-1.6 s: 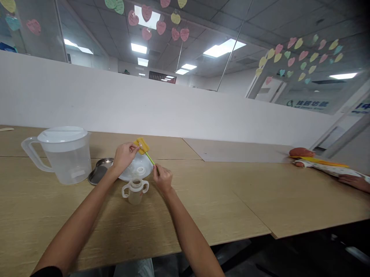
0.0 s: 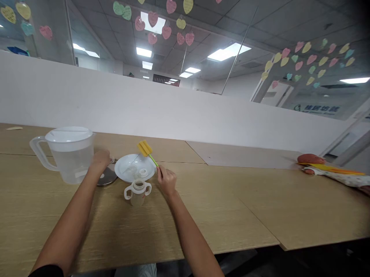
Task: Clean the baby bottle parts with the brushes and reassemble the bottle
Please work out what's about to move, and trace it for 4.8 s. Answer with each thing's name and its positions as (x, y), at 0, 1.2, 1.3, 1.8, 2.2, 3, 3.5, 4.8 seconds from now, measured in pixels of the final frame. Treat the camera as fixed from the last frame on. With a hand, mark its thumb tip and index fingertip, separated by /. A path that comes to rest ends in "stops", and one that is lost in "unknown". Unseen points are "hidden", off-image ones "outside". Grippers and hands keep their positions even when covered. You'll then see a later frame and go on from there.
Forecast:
clear dome bottle cap: hidden (137, 167) (137, 167) (126, 142) (137, 142) (113, 146) (113, 160) (110, 166)
white screw collar ring: (143, 172) (143, 172) (143, 172) (143, 172) (143, 172) (143, 172) (143, 172) (139, 147)
left hand: (112, 160)/(110, 161) (136, 171)/(139, 167) (135, 172)/(138, 167) (130, 145)/(129, 137) (138, 142)/(135, 134) (115, 149)/(120, 138) (113, 165)/(117, 156) (140, 141)/(142, 145)

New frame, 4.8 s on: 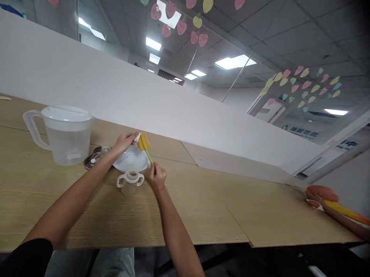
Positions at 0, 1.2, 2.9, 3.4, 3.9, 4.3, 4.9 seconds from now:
white screw collar ring: (137, 138) hidden (104, 162) (104, 162) (104, 162) (104, 162) (101, 155)
left hand: (139, 132)/(140, 137) (118, 160)/(122, 155) (124, 145)/(125, 141) unknown

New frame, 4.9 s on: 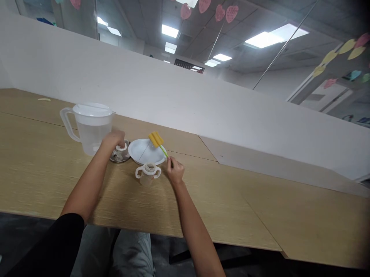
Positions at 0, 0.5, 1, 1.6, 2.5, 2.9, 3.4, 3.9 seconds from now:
clear baby bottle with white handles: (148, 174) (148, 174) (148, 174) (148, 174) (147, 175) (153, 150) (142, 129) (154, 143)
white screw collar ring: (121, 147) (121, 156) stops
left hand: (121, 149)/(121, 146) (117, 154)/(120, 153) (122, 156)/(121, 154) (120, 156)/(122, 153) (146, 180)/(152, 167) (156, 155)/(159, 145) (144, 134)/(147, 125) (152, 143)/(160, 141)
right hand: (169, 159)/(167, 159) (169, 159)/(167, 159) (169, 159)/(167, 159) (168, 159)/(167, 159) (170, 157)/(169, 158) (170, 156)/(168, 156) (165, 156)/(163, 157) (162, 155)/(162, 155)

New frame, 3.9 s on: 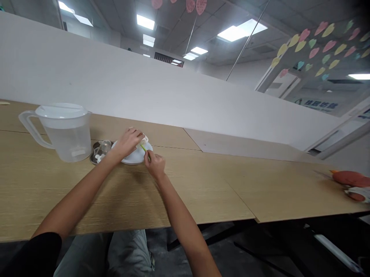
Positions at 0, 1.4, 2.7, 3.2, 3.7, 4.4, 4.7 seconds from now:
yellow sponge brush with green handle: (142, 145) (162, 138) (153, 159) hidden hidden (149, 158) (149, 158)
clear baby bottle with white handles: (138, 141) (132, 129) (137, 170) stops
clear nipple with straw: (99, 151) hidden hidden hidden hidden (121, 124) (127, 124)
thin wire straw brush: (128, 150) (128, 150) (128, 150) (128, 150) (132, 148) (147, 109) (149, 105)
left hand: (135, 141)/(143, 138) (138, 133)/(131, 117) (127, 140)/(122, 141) (110, 153)/(106, 154) (110, 149)/(107, 148) (116, 128)/(117, 126) (126, 126)/(127, 124)
right hand: (147, 152)/(147, 152) (170, 148)/(165, 154) (156, 157)/(156, 159) (147, 145)/(144, 141) (131, 142)/(130, 144) (144, 114)/(149, 108) (147, 111)/(148, 107)

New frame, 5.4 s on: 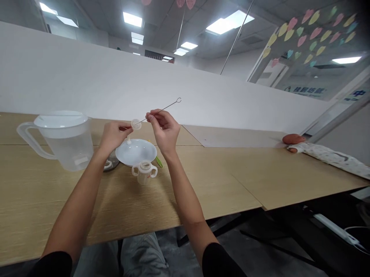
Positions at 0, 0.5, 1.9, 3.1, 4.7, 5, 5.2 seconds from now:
clear nipple with straw: (135, 125) (135, 127) (138, 127) (136, 130) (141, 129) (137, 128) (134, 135)
thin wire straw brush: (162, 110) (161, 110) (152, 114) (147, 129) (154, 122) (157, 117) (183, 109)
left hand: (133, 129)/(133, 127) (135, 129)/(135, 129) (140, 131)/(142, 130) (136, 134)/(138, 133) (141, 131)/(140, 131) (136, 130)/(136, 131) (131, 137)/(132, 139)
right hand: (152, 115)/(149, 112) (151, 116)/(149, 113) (143, 120)/(141, 120) (141, 122)/(138, 122) (156, 115)/(151, 118) (165, 113)/(161, 117) (200, 107)/(192, 111)

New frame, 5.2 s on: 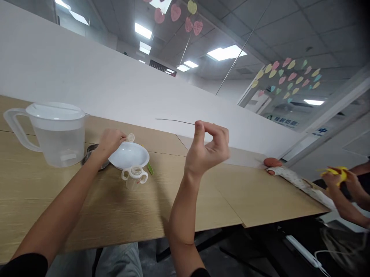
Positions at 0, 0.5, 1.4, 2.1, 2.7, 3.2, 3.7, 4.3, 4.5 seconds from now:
clear nipple with straw: (130, 138) (135, 140) (146, 145) (133, 165) (132, 150) (130, 131) (141, 132) (145, 125) (142, 133)
white screw collar ring: hidden (96, 165) hidden (97, 165) (124, 142) (137, 135) (145, 134) (153, 132) (150, 138)
thin wire straw brush: (185, 122) (153, 139) hidden hidden hidden hidden hidden hidden hidden
right hand: (199, 122)/(190, 124) (157, 130)/(156, 133) (147, 130)/(143, 133) (137, 170)/(133, 157) (117, 159)/(121, 139) (127, 139)/(128, 125) (135, 137)/(137, 130) (138, 131)/(142, 129) (141, 137)/(141, 136)

